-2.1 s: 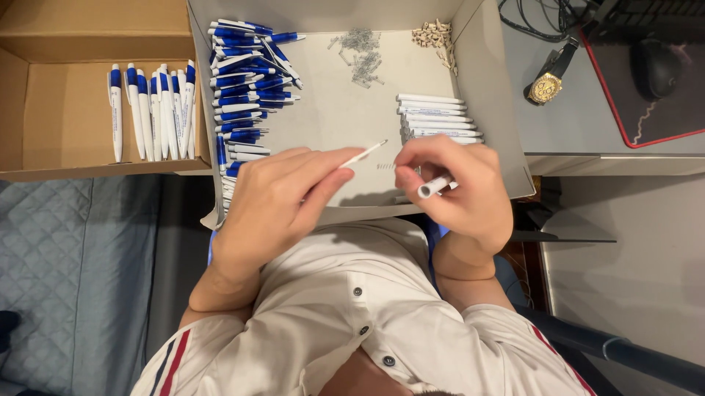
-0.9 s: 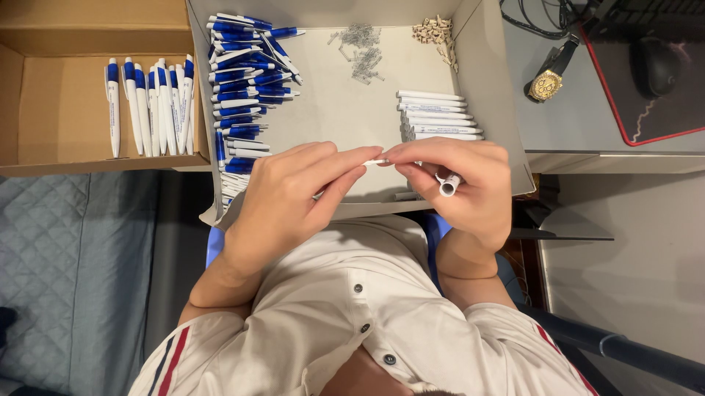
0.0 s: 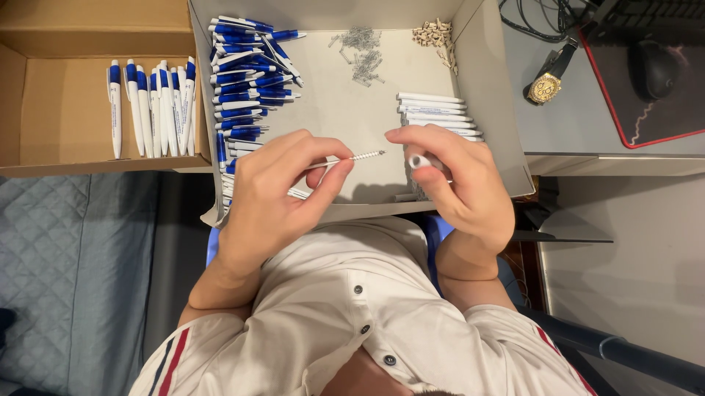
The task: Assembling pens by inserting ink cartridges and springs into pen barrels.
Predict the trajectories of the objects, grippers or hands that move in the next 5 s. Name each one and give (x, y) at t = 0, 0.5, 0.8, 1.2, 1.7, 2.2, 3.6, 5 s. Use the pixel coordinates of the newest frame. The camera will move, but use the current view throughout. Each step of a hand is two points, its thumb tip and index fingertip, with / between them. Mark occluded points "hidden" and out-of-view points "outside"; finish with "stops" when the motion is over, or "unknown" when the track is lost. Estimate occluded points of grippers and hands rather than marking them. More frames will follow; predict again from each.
white pen barrel: (424, 163) (413, 166) (410, 163) (410, 165) (408, 171) (406, 174) (348, 150) hidden
thin white ink cartridge: (336, 162) (335, 164) (334, 164) (335, 165) (347, 171) (360, 173) hidden hidden
small metal spring: (366, 155) (363, 161) (366, 159) (366, 161) (371, 169) hidden hidden hidden
left hand: (346, 158)/(347, 163) (349, 158)/(349, 167) (345, 158)/(346, 166) (349, 157)/(348, 168) (356, 166)/(356, 171) (369, 177)/(367, 166) (323, 149)/(313, 148) (307, 143)/(332, 148)
right hand: (421, 169)/(394, 140) (397, 164)/(376, 157) (395, 159)/(378, 147) (388, 167)/(387, 159) (381, 173)/(379, 166) (379, 172)/(380, 165) (399, 108)/(407, 102) (386, 79)/(382, 80)

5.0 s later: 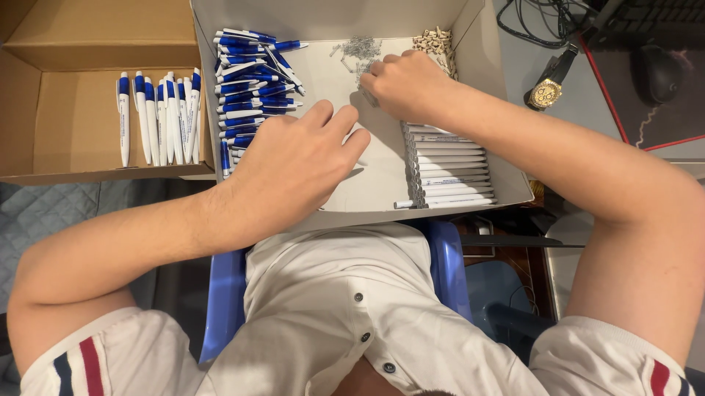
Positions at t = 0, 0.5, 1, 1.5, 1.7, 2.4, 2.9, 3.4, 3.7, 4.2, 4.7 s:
white pen barrel: hidden hidden hidden (365, 153) (365, 152) (351, 166) hidden hidden hidden hidden hidden
left hand: (309, 150)/(333, 155) (304, 147)/(330, 156) (345, 151)/(344, 149) (362, 158)/(360, 152) (362, 157)/(359, 153) (352, 147)/(336, 150) (317, 147)/(369, 128) (315, 150)/(370, 130) (316, 151)/(371, 130) (313, 153)/(370, 130) (323, 151)/(355, 145)
right hand: (387, 87)/(384, 87) (391, 77)/(390, 78) (381, 151)/(391, 145) (382, 146)/(381, 138) (383, 150)/(381, 143) (422, 53)/(419, 56) (409, 55)/(401, 48) (452, 38)/(444, 41) (449, 40)/(441, 47) (455, 35)/(444, 40) (406, 55)/(409, 58)

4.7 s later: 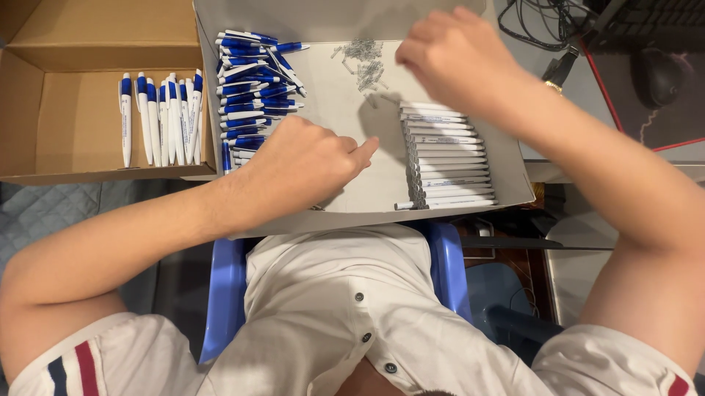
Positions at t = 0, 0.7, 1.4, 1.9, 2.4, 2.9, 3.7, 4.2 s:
left hand: (324, 152)/(355, 146) (361, 169)/(356, 170) (349, 179)/(348, 173) (276, 145)/(282, 138) (266, 143)/(266, 149) (266, 145)/(264, 149) (330, 152)/(319, 145) (337, 168)/(334, 164)
right hand: (407, 57)/(409, 60) (376, 170)/(375, 167) (375, 165)/(377, 168) (371, 163)/(373, 162) (370, 168)/(373, 164) (370, 170)/(374, 172) (380, 155)/(369, 162) (378, 160)/(369, 160)

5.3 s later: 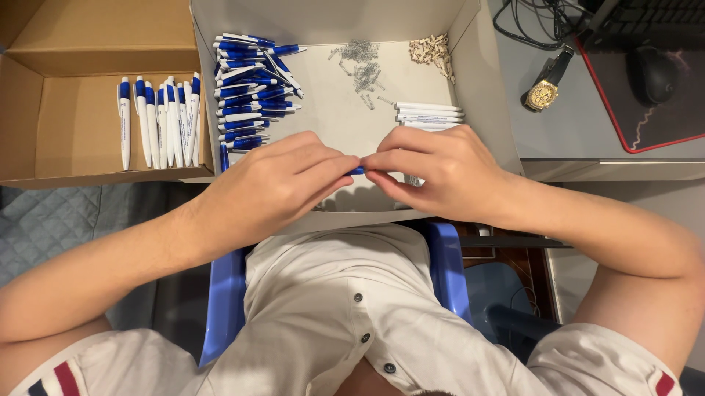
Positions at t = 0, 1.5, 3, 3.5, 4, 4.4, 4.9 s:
white pen barrel: (405, 177) (400, 178) (389, 164) (388, 166) (393, 172) (396, 161) (393, 162)
blue pen top with white clip: (355, 171) (362, 176) (313, 176) (318, 179) (323, 183) (318, 176) (317, 176)
left hand: (351, 184)/(358, 159) (354, 178)/(353, 182) (336, 178)/(329, 166) (343, 184)/(334, 169) (347, 188)/(341, 175) (339, 178)/(336, 169) (335, 176)/(338, 166)
right hand: (370, 167)/(367, 161) (368, 188)/(374, 166) (434, 151)/(426, 156) (439, 147)/(433, 173) (451, 148)/(453, 195) (441, 157)/(429, 146) (428, 156)/(426, 149)

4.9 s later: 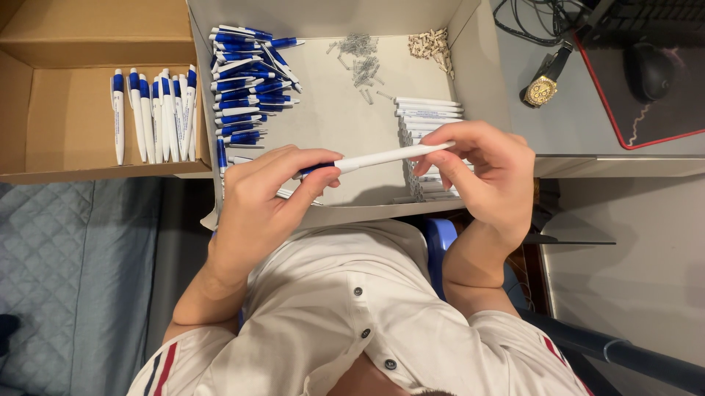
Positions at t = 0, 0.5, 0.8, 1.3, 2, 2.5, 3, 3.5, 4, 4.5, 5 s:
white pen barrel: (394, 155) (395, 162) (395, 167) (395, 166) (393, 160) (391, 167) (392, 168) (393, 163) (390, 171) (390, 178) (397, 180)
blue pen top with white clip: (317, 169) (322, 175) (322, 176) (320, 172) (317, 171) (319, 176) (319, 175) (314, 172) (313, 172) (312, 181) (317, 185)
left hand: (335, 170)/(339, 159) (347, 183)/(343, 162) (350, 184)/(345, 166) (343, 178)/(341, 163) (339, 174)/(339, 162) (348, 183)/(341, 164) (347, 182)/(341, 166) (334, 171)/(338, 165) (339, 178)/(336, 164) (341, 190)/(336, 171) (338, 194)/(342, 173)
right hand: (429, 150)/(428, 143) (436, 144)/(433, 164) (440, 144)/(441, 184) (447, 152)/(428, 172) (427, 150)/(420, 153) (439, 149)/(441, 188) (446, 152)/(443, 193) (419, 157)/(413, 162) (422, 172)/(418, 179) (424, 171)/(417, 193) (423, 170)/(424, 195)

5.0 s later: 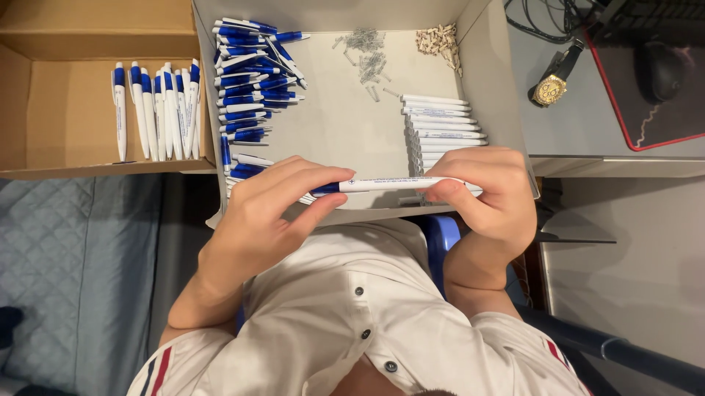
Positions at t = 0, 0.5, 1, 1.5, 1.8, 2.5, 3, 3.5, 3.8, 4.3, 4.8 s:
white pen barrel: (405, 184) (411, 182) (407, 185) (415, 179) (415, 173) (410, 169) (404, 171) (270, 122) (136, 146) (119, 129) (108, 98)
blue pen top with white clip: (324, 188) (330, 188) (329, 190) (335, 183) (334, 171) (331, 169) (325, 170) (173, 122) (48, 78) (63, 48) (82, 38)
left hand: (345, 198)/(350, 177) (347, 197)/(355, 177) (348, 196)/(354, 178) (334, 183)/(330, 162) (325, 176)/(326, 159) (325, 177)/(326, 166) (319, 175)/(318, 164) (173, 123)/(151, 110) (39, 85)/(37, 61) (47, 44)/(55, 32) (81, 39)/(64, 37)
right hand: (432, 175)/(431, 199) (440, 176)/(433, 193) (445, 172)/(445, 205) (454, 175)/(437, 192) (446, 172)/(431, 176) (439, 165)/(425, 159) (428, 177)/(418, 165) (434, 170)/(417, 166) stops

